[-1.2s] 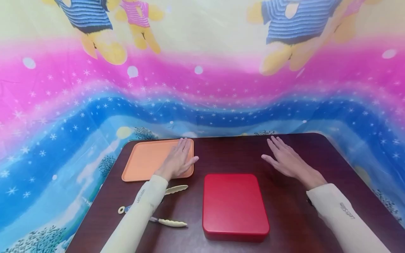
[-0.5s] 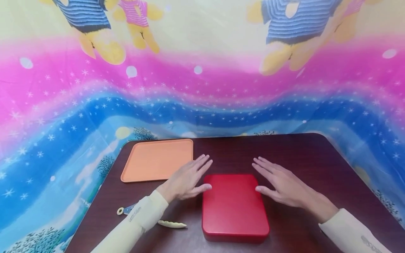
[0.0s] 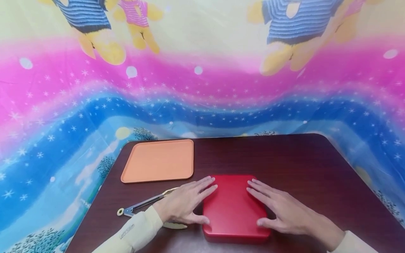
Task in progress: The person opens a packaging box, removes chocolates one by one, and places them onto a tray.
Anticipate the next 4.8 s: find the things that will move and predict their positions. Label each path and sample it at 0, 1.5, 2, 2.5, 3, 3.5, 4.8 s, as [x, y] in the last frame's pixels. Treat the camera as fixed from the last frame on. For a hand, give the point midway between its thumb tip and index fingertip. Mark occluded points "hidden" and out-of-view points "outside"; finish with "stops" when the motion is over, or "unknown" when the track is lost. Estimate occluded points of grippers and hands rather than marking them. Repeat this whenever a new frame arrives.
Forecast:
red tin lid: [235, 204] [234, 204] [235, 204] [235, 204] [235, 202] [236, 201] [237, 169]
left hand: [216, 205] [213, 220] [213, 220] [214, 219] [213, 217] [214, 214] [210, 169]
right hand: [254, 207] [259, 222] [260, 222] [261, 221] [264, 216] [262, 211] [272, 169]

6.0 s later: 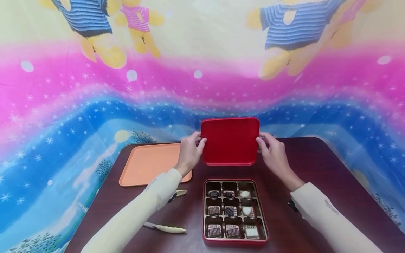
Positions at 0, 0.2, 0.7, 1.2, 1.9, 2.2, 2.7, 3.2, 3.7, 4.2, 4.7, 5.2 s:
red tin lid: [230, 141] [228, 142] [225, 147] [226, 157] [227, 162] stops
left hand: [208, 137] [207, 136] [206, 140] [206, 152] [204, 160] [205, 161] [208, 156] [206, 162] [190, 176] [160, 207] [152, 216] [153, 215]
right hand: [258, 137] [255, 137] [249, 142] [248, 154] [249, 160] [249, 161] [250, 161] [259, 182] [262, 200] stops

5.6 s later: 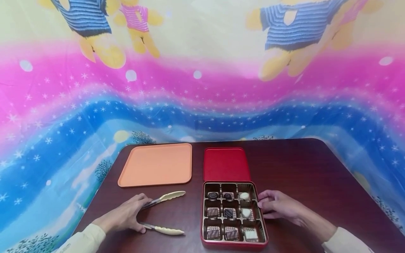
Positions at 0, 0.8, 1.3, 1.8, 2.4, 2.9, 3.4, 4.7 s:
metal tongs with cream tips: [150, 214] [153, 199] [158, 190] [172, 177] [183, 176] [189, 175] [196, 175] [205, 176]
left hand: [152, 217] [158, 200] [165, 192] [176, 182] [185, 184] [188, 182] [194, 180] [205, 181]

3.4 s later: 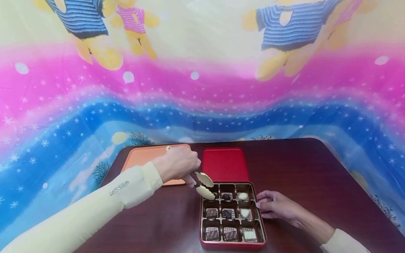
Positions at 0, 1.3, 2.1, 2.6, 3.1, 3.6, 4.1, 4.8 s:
metal tongs with cream tips: [194, 176] [203, 177] [201, 173] [195, 159] [177, 140] [166, 139] stops
oval dark chocolate: hidden hidden hidden [210, 175] [194, 152] [182, 152] stops
left hand: [192, 181] [203, 182] [201, 177] [195, 166] [178, 146] [167, 143] stops

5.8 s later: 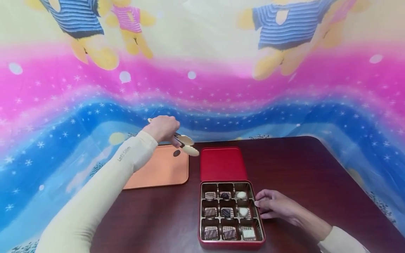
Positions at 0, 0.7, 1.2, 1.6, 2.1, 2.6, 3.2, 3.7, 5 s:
metal tongs with cream tips: [177, 138] [208, 167] [212, 171] [212, 171] [213, 173] [218, 176] [220, 178] [219, 176] [175, 135]
round dark chocolate: [225, 196] [225, 196] hidden hidden hidden hidden hidden hidden [191, 150]
left hand: [177, 143] [206, 171] [210, 175] [210, 177] [212, 178] [218, 177] [221, 180] [220, 178] [177, 138]

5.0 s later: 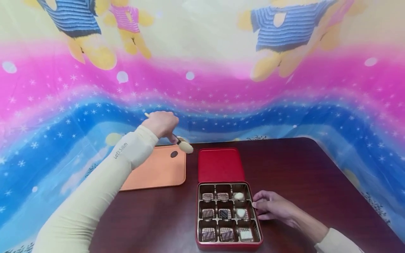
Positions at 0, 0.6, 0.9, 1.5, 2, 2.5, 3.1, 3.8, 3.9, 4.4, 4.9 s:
metal tongs with cream tips: [173, 136] [146, 139] [144, 141] [144, 143] [143, 138] [161, 129] [197, 142] [221, 169] [222, 170] [227, 173] [234, 177]
round dark chocolate: [189, 150] [159, 152] [157, 154] stops
left hand: [175, 139] [149, 140] [147, 142] [147, 145] [147, 139] [161, 133] [196, 148] [219, 172] [221, 174] [227, 177] [235, 180]

